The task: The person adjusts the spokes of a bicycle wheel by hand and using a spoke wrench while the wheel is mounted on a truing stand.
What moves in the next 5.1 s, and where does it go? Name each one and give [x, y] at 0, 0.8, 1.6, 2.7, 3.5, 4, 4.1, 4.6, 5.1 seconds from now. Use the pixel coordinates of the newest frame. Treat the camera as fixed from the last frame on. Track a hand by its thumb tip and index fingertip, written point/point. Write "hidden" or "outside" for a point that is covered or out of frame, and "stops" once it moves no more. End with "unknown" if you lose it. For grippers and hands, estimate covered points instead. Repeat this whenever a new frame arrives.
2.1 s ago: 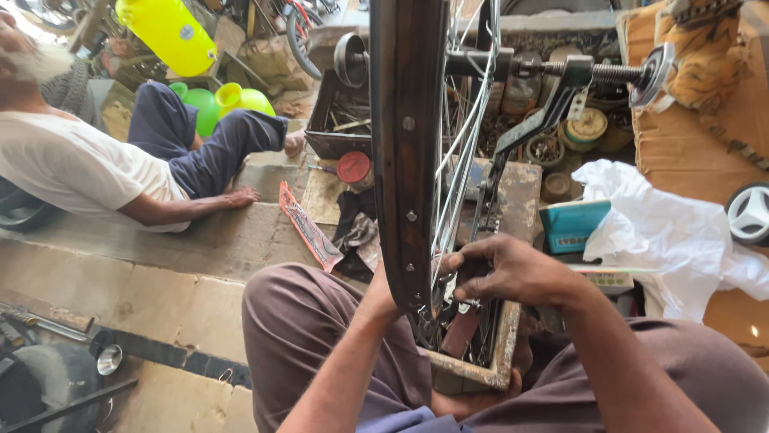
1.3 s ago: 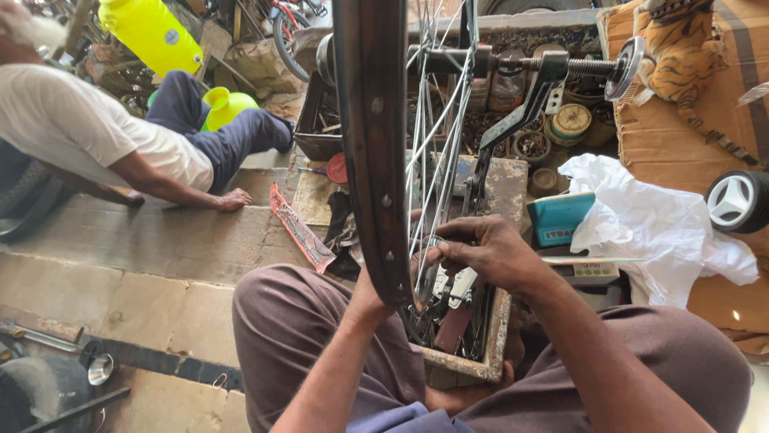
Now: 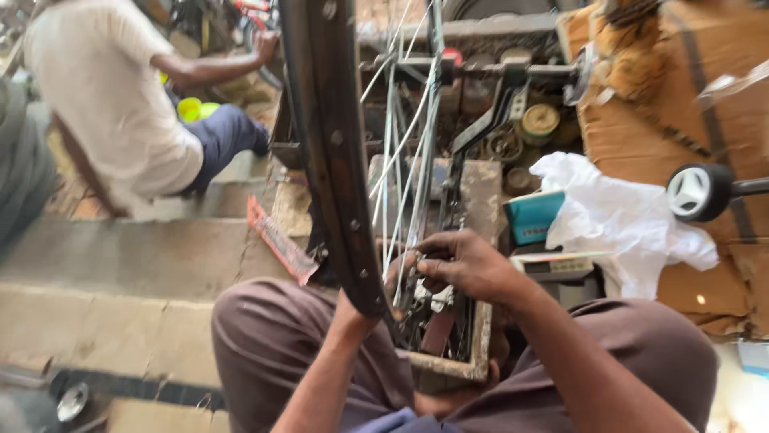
black-rimmed spoked bicycle wheel: [367, 144] [366, 149] [373, 150] [358, 149] [338, 185] [335, 183] [336, 183] [330, 186] [327, 190]
small round metal spoke wrench: [415, 260] [412, 262] [412, 261] [426, 243] [439, 245] [428, 254] [418, 254] [401, 259] [397, 266]
left hand: [407, 263]/[400, 255] [401, 252]/[403, 247] [403, 252]/[398, 242] [409, 273]/[403, 251] [400, 261]/[403, 240] [411, 267]/[406, 254] [412, 261]/[405, 250] [386, 233]/[392, 231] [383, 233]/[381, 232]
right hand: [418, 267]/[413, 257] [414, 274]/[408, 259] [416, 269]/[413, 253] [432, 247]/[426, 231] [443, 249]/[440, 232] [432, 257]/[425, 245] [423, 260]/[414, 247] [405, 267]/[400, 252] [403, 272]/[391, 249]

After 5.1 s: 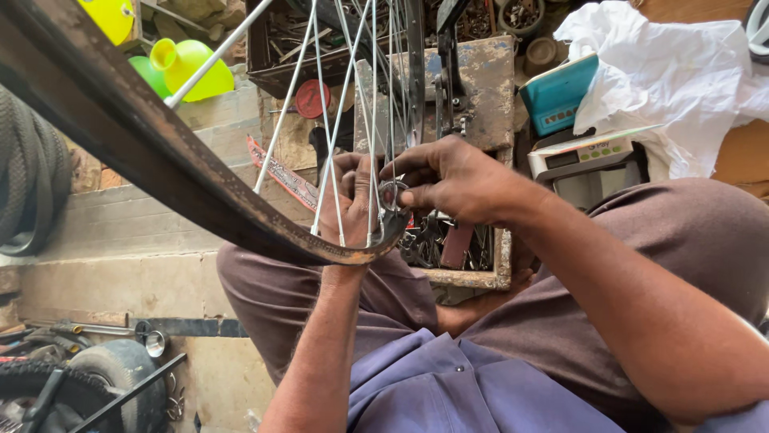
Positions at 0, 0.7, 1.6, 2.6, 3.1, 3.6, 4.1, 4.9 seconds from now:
black-rimmed spoked bicycle wheel: [288, 120] [293, 114] [298, 115] [300, 120] [301, 120] [289, 122] [304, 109] [321, 45]
small round metal spoke wrench: [392, 195] [401, 183] [401, 201] [407, 187] [399, 187] [407, 174] [408, 183] [397, 171]
left hand: [368, 159]/[370, 157] [384, 157]/[392, 162] [417, 173]/[401, 175] [403, 187]/[396, 169] [379, 160]/[386, 162] [387, 165]/[393, 162] [388, 170]/[393, 165] [384, 174]/[383, 155]
right hand: [399, 202]/[382, 176] [408, 185]/[397, 167] [412, 217]/[399, 183] [413, 199]/[405, 172] [406, 201]/[405, 191] [411, 178]/[407, 158] [415, 197]/[402, 173] [401, 175]/[400, 170]

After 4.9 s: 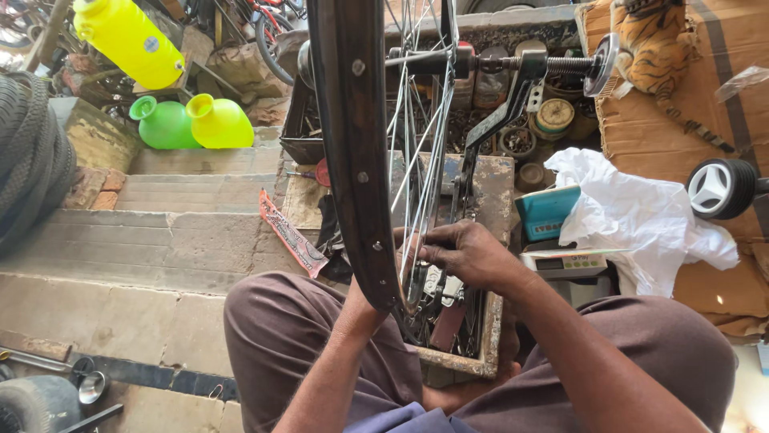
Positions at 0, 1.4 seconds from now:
black-rimmed spoked bicycle wheel: [387, 142] [379, 158]
right hand: [421, 251]/[418, 247] [423, 272]/[422, 260]

